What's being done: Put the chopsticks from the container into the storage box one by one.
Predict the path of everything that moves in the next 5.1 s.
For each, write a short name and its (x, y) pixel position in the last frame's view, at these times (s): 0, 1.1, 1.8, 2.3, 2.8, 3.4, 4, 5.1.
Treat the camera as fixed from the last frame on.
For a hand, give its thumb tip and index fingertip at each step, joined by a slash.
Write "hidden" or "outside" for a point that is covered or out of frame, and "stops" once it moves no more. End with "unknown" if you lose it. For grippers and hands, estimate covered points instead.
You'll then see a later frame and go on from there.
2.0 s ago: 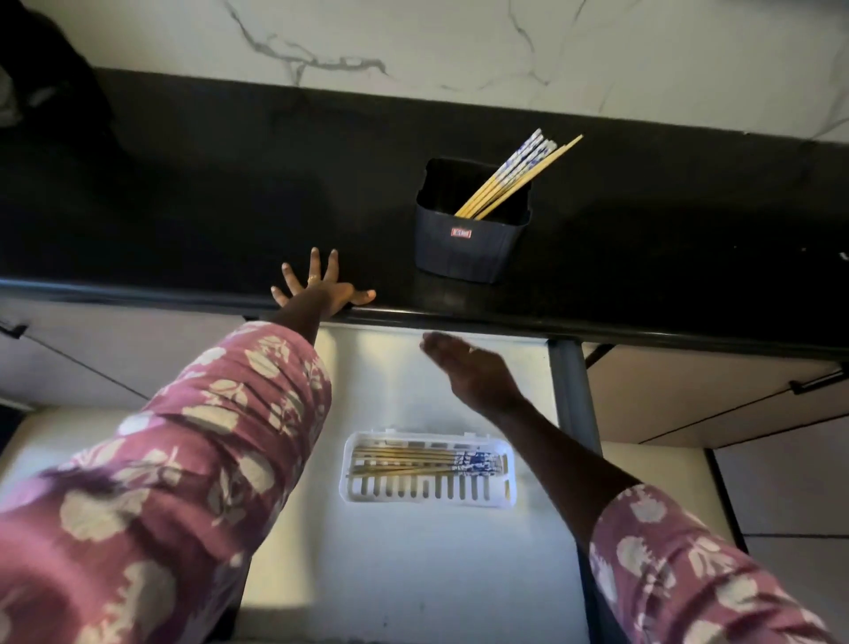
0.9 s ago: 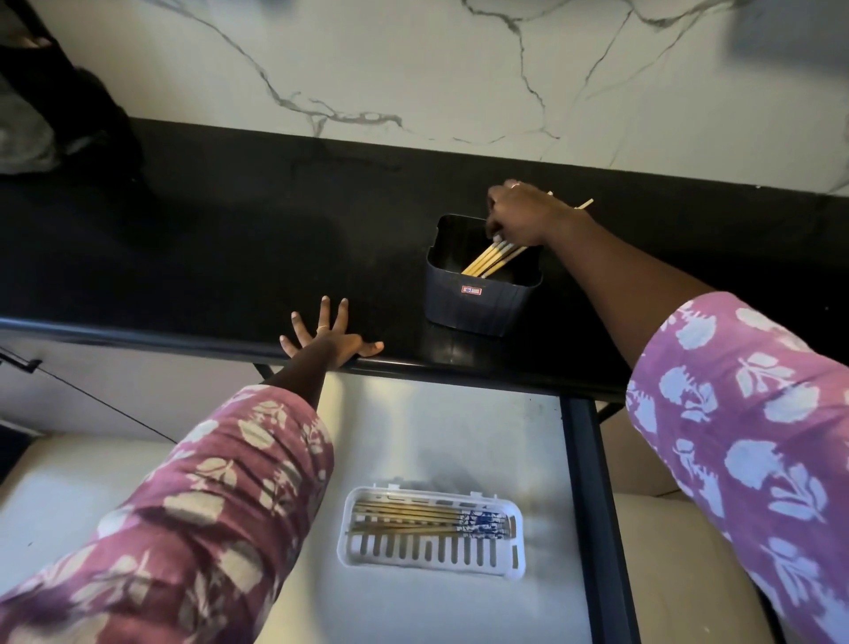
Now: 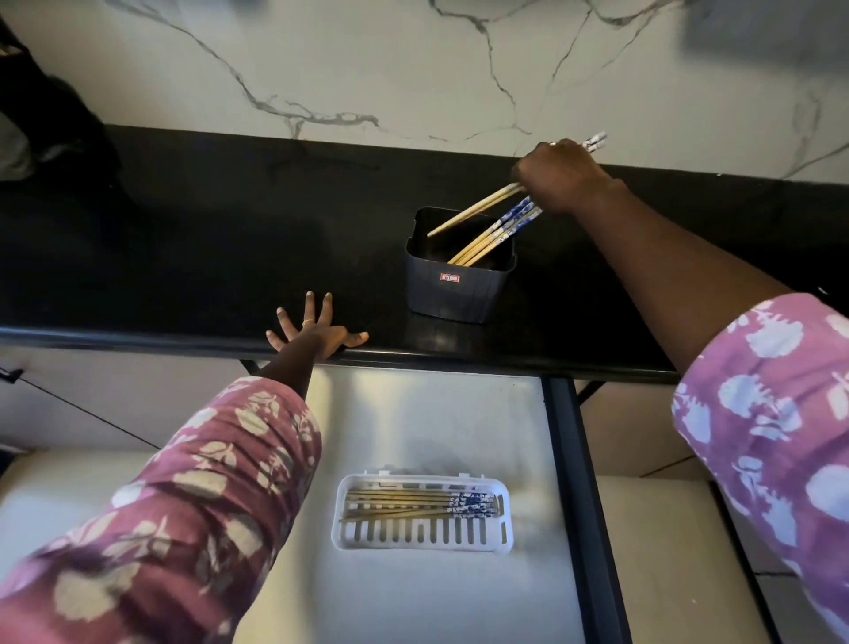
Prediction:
pair of blue-patterned wooden chopsticks: (515, 187) (421, 516) (417, 531) hidden hidden hidden hidden hidden
pair of blue-patterned wooden chopsticks: hidden hidden hidden hidden hidden (502, 239) (541, 174) (451, 188)
left hand: (367, 337)/(328, 297) (368, 337)/(329, 299) (366, 336)/(328, 297) (368, 335)/(329, 297) (368, 336)/(328, 297) (368, 336)/(328, 298) (351, 288)/(324, 271) (458, 168)/(460, 175)
right hand: (539, 179)/(527, 180) (464, 540)/(457, 531) (441, 513)/(427, 501) (436, 455)/(422, 451) (525, 217)/(531, 229) (522, 212)/(526, 214) (584, 118)/(575, 125) (646, 56)/(661, 52)

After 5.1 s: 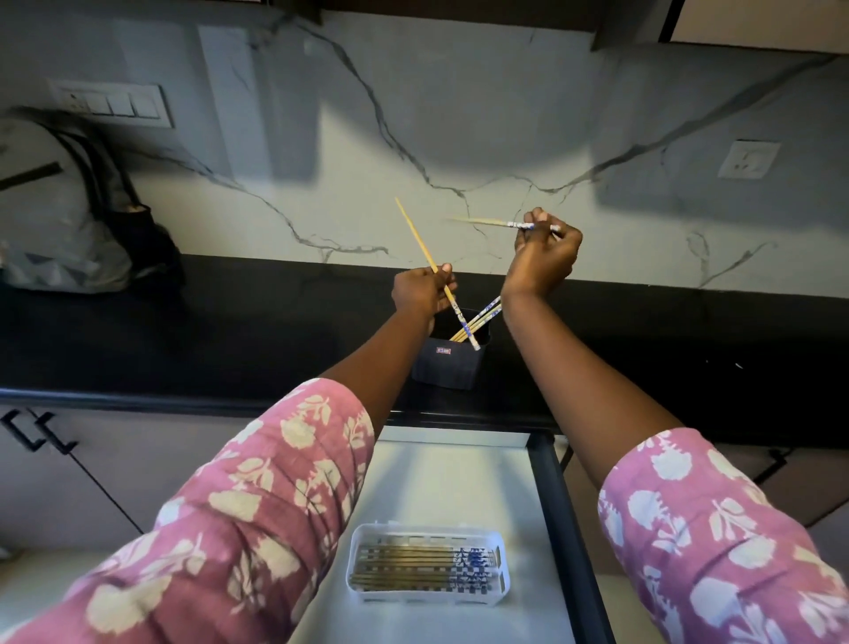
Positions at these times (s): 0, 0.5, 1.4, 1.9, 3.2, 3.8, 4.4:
pair of blue-patterned wooden chopsticks: (443, 281) (439, 272) (459, 334) (437, 459) (416, 555) hidden hidden
left hand: (447, 271)/(449, 276) (446, 264)/(453, 268) (461, 342)/(463, 341) (368, 397)/(361, 394) (386, 403)/(337, 375) stops
right hand: (536, 218)/(540, 217) (499, 307)/(487, 307) (455, 325)/(450, 324) (430, 455)/(427, 461) (430, 609)/(429, 579) (426, 494)/(411, 490) (497, 307)/(501, 308)

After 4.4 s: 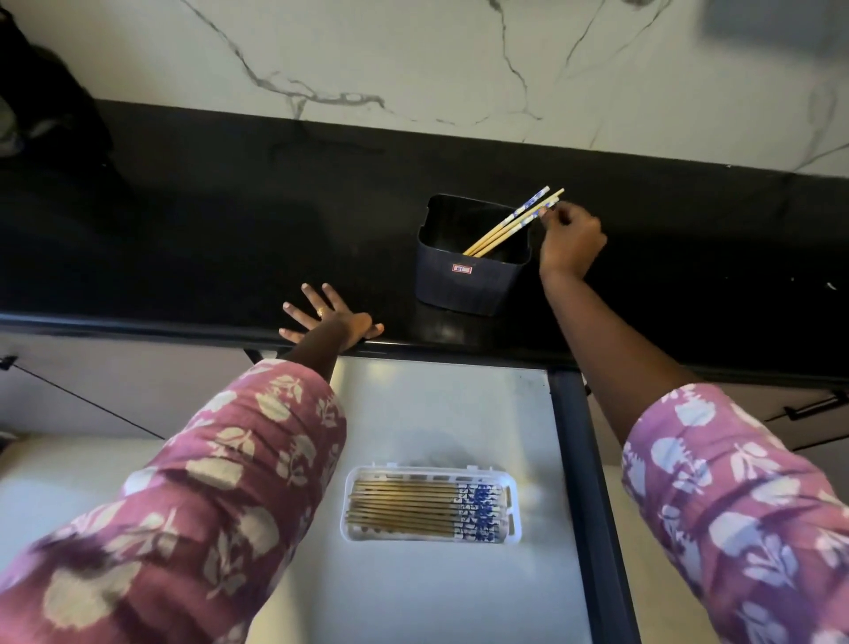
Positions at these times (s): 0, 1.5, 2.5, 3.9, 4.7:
pair of blue-patterned wooden chopsticks: (511, 230) (525, 157) (471, 172) (461, 302) (426, 516)
left hand: (386, 324)/(326, 291) (507, 178)/(503, 151) (473, 161)/(472, 163) (467, 322)/(475, 313) (381, 316)/(330, 289)
right hand: (546, 207)/(551, 207) (585, 76)/(585, 69) (591, 230)/(589, 217) (457, 340)/(456, 319) (471, 572)/(464, 546)

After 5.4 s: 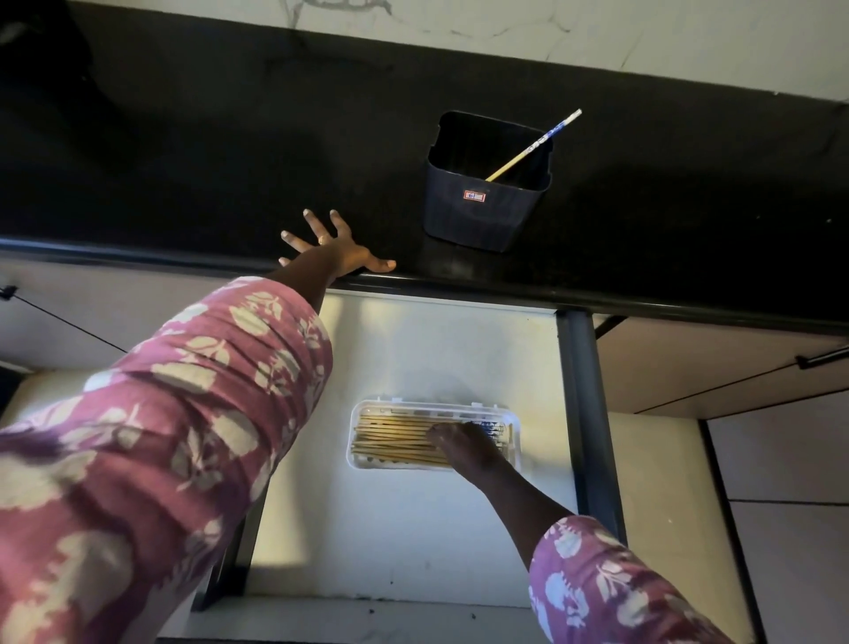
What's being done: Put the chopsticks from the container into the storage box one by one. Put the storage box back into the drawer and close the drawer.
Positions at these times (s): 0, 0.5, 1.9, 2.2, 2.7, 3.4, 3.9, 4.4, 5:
clear lidded storage box: (434, 436) (434, 436) (434, 436) (434, 436) (434, 436) (434, 436) (434, 436) (434, 438) (433, 416)
blue-patterned wooden chopstick: (517, 158) (517, 158) (490, 195) (457, 361) (433, 439) (427, 440) hidden hidden hidden
left hand: (397, 269)/(333, 216) (398, 267)/(335, 216) (398, 268)/(335, 222) (397, 266)/(332, 222) (394, 266)/(332, 219) (369, 276)/(331, 239) (313, 446)/(336, 412) (337, 531)/(349, 489) (353, 483)/(347, 479)
right hand: (442, 440)/(435, 439) (514, 233)/(496, 222) (526, 207)/(502, 192) (475, 375)/(454, 358) (453, 442)/(447, 445) (439, 441)/(431, 447) (485, 477)/(470, 464) (506, 535)/(511, 504) (503, 487)/(508, 479)

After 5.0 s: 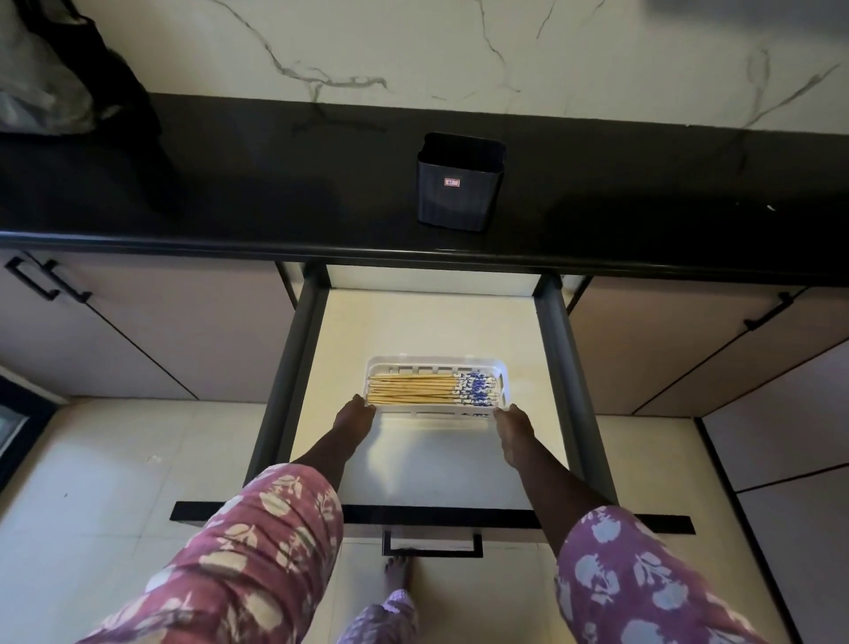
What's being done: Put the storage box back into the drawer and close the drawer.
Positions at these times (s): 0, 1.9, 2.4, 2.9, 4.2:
black plastic container: (459, 182) (459, 182) (459, 182) (459, 182) (452, 162)
clear lidded storage box: (435, 386) (435, 315) (435, 315) hidden hidden
kitchen drawer with black handle: (432, 405) hidden hidden (434, 291) (440, 269)

